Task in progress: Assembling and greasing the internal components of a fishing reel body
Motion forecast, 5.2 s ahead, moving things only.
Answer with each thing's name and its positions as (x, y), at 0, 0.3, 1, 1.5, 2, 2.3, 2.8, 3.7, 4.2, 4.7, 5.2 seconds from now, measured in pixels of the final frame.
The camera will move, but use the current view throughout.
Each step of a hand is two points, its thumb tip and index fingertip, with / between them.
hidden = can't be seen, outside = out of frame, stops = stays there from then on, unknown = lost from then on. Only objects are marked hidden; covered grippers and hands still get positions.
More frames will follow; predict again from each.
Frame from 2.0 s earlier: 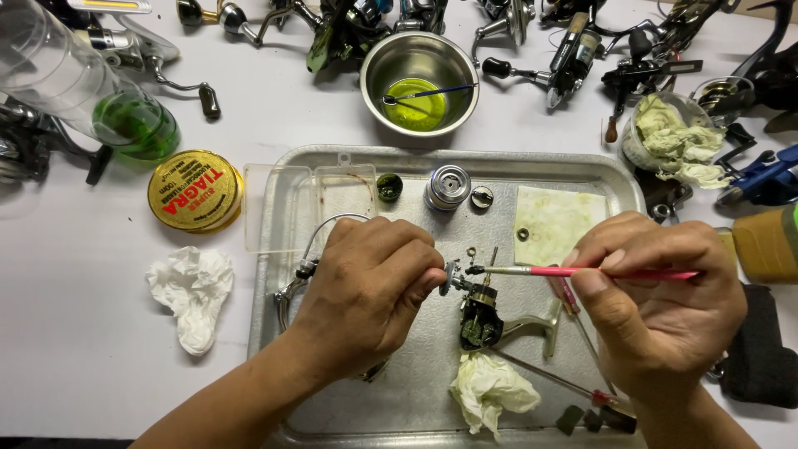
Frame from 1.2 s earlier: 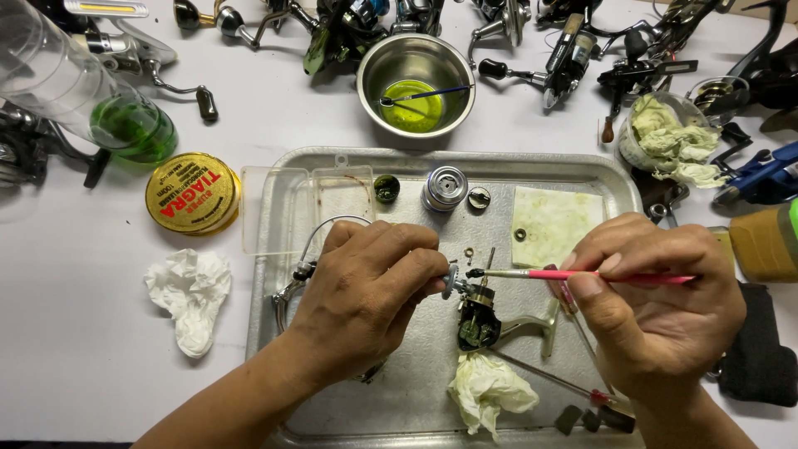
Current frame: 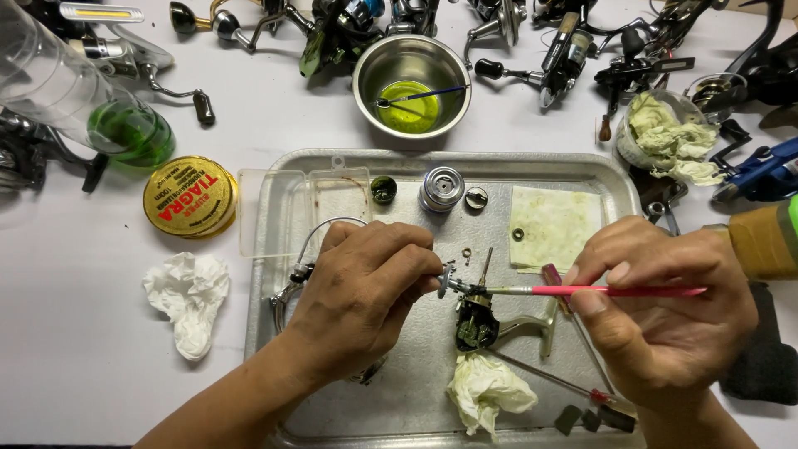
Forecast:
pink-handled paintbrush: (583, 291) (586, 285) (579, 291) (579, 302) (579, 298) (582, 297) (581, 295) (636, 286) (588, 279) (587, 279) (576, 296)
round metal drive gear with shaft: (446, 281) (448, 282) (448, 282) (448, 282) (449, 283) (450, 284) (452, 289) (450, 294) (440, 283) (442, 287) (446, 300)
left hand: (436, 273)/(433, 273) (438, 274)/(435, 274) (440, 276)/(432, 277) (440, 277)/(431, 278) (443, 278)/(437, 276) (443, 275)/(437, 278) (439, 271)/(440, 283) (436, 288)/(445, 297) (433, 281)/(445, 296) (432, 286)/(444, 298) (438, 295)/(447, 309)
right hand: (579, 284)/(625, 279) (575, 274)/(619, 276) (558, 280)/(609, 281) (568, 287)/(609, 293) (564, 286)/(608, 288) (569, 287)/(615, 286) (561, 286)/(600, 281) (657, 287)/(707, 275) (604, 280)/(637, 266) (593, 278)/(633, 271) (577, 295)/(616, 291)

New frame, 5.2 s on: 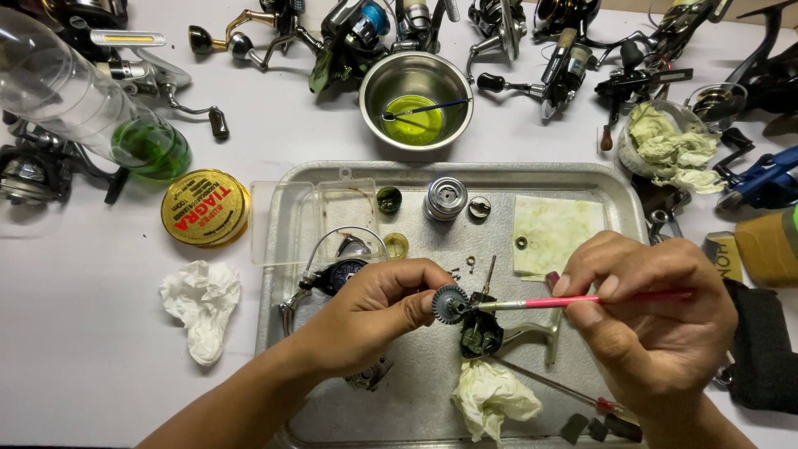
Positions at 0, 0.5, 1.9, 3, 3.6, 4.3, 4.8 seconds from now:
pink-handled paintbrush: (576, 301) (591, 287) (569, 305) (547, 290) (545, 287) (559, 266) (482, 201)
round metal drive gear with shaft: (450, 304) (460, 326) (455, 329) (450, 301) (447, 295) (448, 291) (340, 192)
left hand: (442, 299)/(452, 313) (453, 316)/(460, 333) (448, 318)/(461, 331) (446, 308)/(453, 297) (444, 302)/(450, 292) (447, 298)/(452, 291) (338, 205)/(339, 197)
right hand: (577, 299)/(615, 295) (596, 294)/(634, 286) (581, 309)/(607, 295) (566, 285)/(583, 273) (562, 279)/(582, 270) (577, 261)/(602, 255) (474, 208)/(486, 192)

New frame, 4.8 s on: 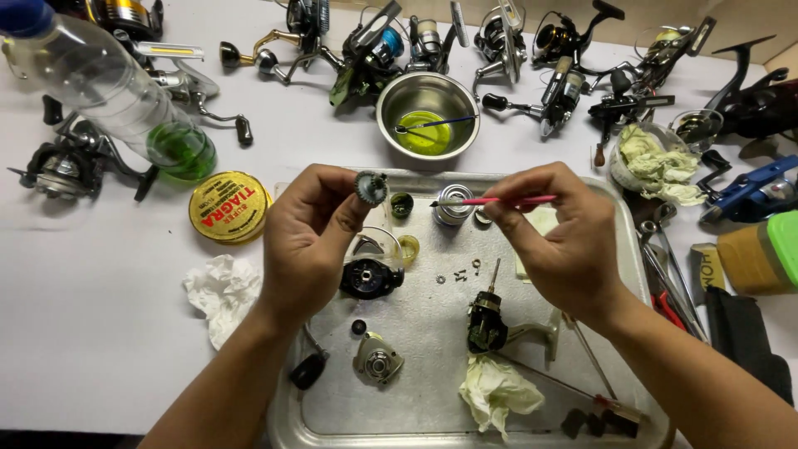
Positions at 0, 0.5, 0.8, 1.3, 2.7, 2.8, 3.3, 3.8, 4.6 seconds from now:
pink-handled paintbrush: (494, 201) (434, 195) (432, 191) (431, 178) (608, 184) (607, 188) (603, 182) (626, 174) (634, 190)
round metal drive gear with shaft: (370, 188) (381, 198) (381, 200) (383, 196) (430, 201) (435, 208) (461, 242) (465, 244) (472, 255)
left hand: (368, 199)/(368, 192) (380, 204)/(385, 195) (379, 206)/(384, 197) (379, 204)/(384, 196) (426, 213)/(429, 212) (427, 221)/(432, 220) (455, 251)/(457, 252) (459, 253)/(461, 256) (468, 259)/(470, 264)
right hand: (486, 207)/(497, 193) (426, 199)/(419, 193) (426, 199)/(420, 190) (422, 187)/(426, 173) (657, 173)/(638, 194) (657, 171)/(638, 194) (624, 200)/(631, 197) (631, 196)/(645, 180) (661, 205)/(660, 196)

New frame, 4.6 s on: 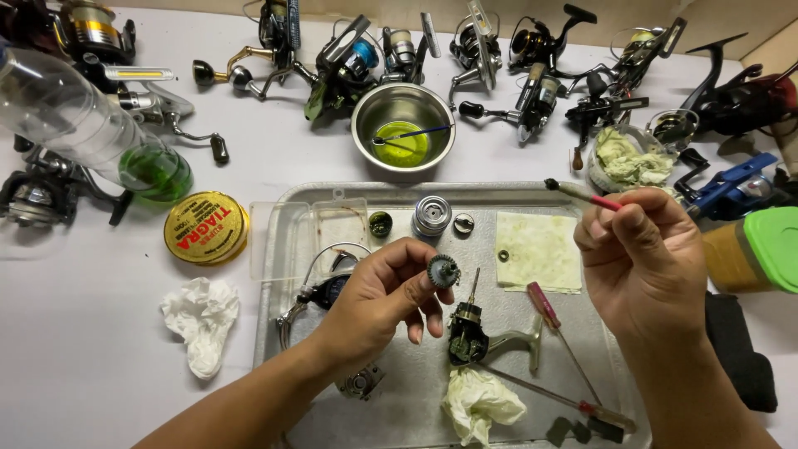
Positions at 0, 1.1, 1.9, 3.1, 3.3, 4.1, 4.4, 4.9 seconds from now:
pink-handled paintbrush: (601, 202) (582, 286) (574, 297) (570, 301) (567, 296) (574, 290) (579, 280) (578, 273)
round metal drive gear with shaft: (443, 272) (450, 285) (450, 285) (451, 289) (451, 289) (451, 292) (451, 294) (461, 315)
left hand: (438, 277)/(442, 280) (444, 289)/(454, 291) (445, 291)/(454, 291) (445, 291)/(458, 302) (443, 290)/(456, 301) (445, 291)/(456, 307) (444, 293)/(457, 309) (454, 307)/(466, 322)
right hand: (626, 217)/(627, 207) (604, 294)/(615, 276) (585, 299)/(601, 295) (586, 302)/(597, 295) (579, 297)/(588, 293) (595, 294)/(607, 290) (596, 279)/(606, 275) (609, 271)/(619, 262)

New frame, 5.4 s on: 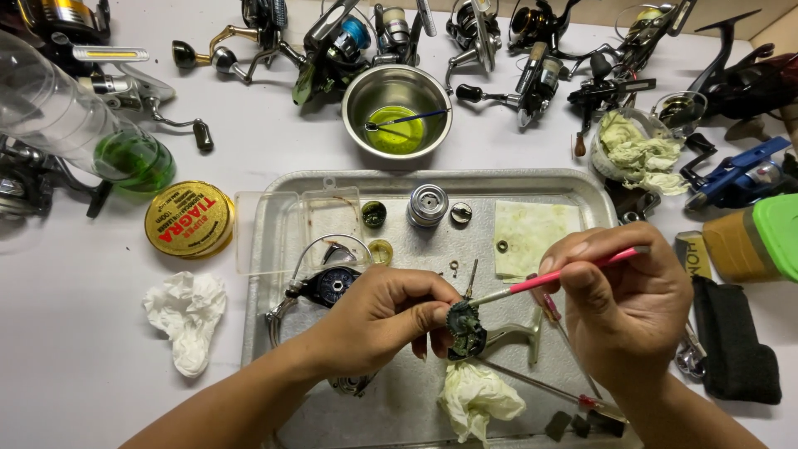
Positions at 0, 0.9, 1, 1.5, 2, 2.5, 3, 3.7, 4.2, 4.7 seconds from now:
pink-handled paintbrush: (551, 277) (578, 282) (567, 287) (578, 298) (568, 307) (556, 300) (559, 298) (565, 279) (554, 273) (560, 268)
round metal drive gear with shaft: (463, 318) (458, 316) (458, 315) (452, 306) (451, 297) (454, 299) (454, 300) (451, 298) (450, 299) (451, 307)
left hand: (452, 311)/(461, 326) (453, 311)/(463, 327) (453, 311)/(462, 324) (446, 302)/(458, 315) (447, 297)/(455, 310) (448, 298)/(455, 311) (447, 300)/(454, 312) (447, 297)/(457, 311) (446, 299)/(457, 313) (446, 306)/(463, 314)
right hand: (572, 273)/(584, 263) (609, 283)/(620, 267) (586, 293)/(601, 277) (606, 295)/(623, 281) (586, 307)/(604, 296) (572, 301)/(588, 290) (578, 291)/(598, 284) (580, 288)/(594, 268) (582, 268)/(594, 254) (598, 261)/(609, 253)

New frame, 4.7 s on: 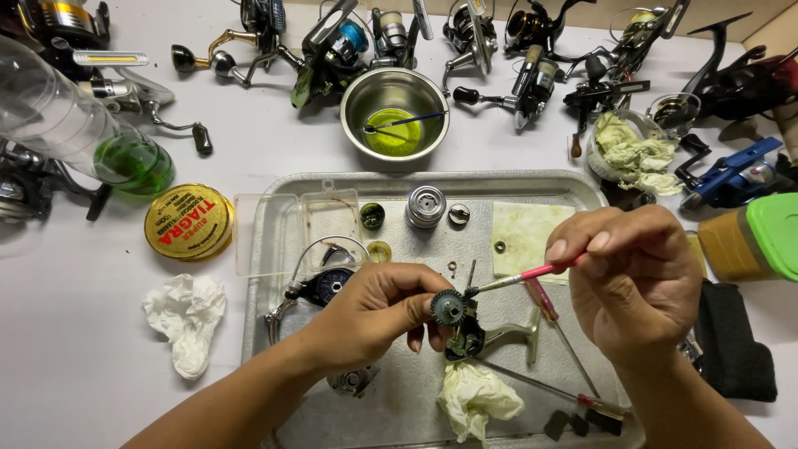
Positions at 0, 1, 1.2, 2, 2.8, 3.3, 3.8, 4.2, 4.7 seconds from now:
pink-handled paintbrush: (554, 267) (579, 216) (527, 201) (382, 207) (403, 182) (571, 194) (558, 258) (546, 274) (551, 276)
round metal drive gear with shaft: (448, 307) (399, 250) (313, 171) (310, 167) (323, 172) (412, 254) (442, 294) stops
left hand: (442, 305)/(460, 313) (394, 258)/(404, 266) (309, 185)/(321, 185) (309, 184)/(315, 176) (323, 183)/(327, 177) (401, 262)/(409, 252) (431, 293)/(437, 291) stops
right hand: (591, 259)/(602, 251) (622, 214)/(620, 205) (541, 215)/(547, 197) (367, 210)/(369, 209) (396, 174)/(401, 165) (620, 167)/(621, 170) (582, 263)/(599, 233) (555, 274)/(574, 265) (562, 275)/(587, 273)

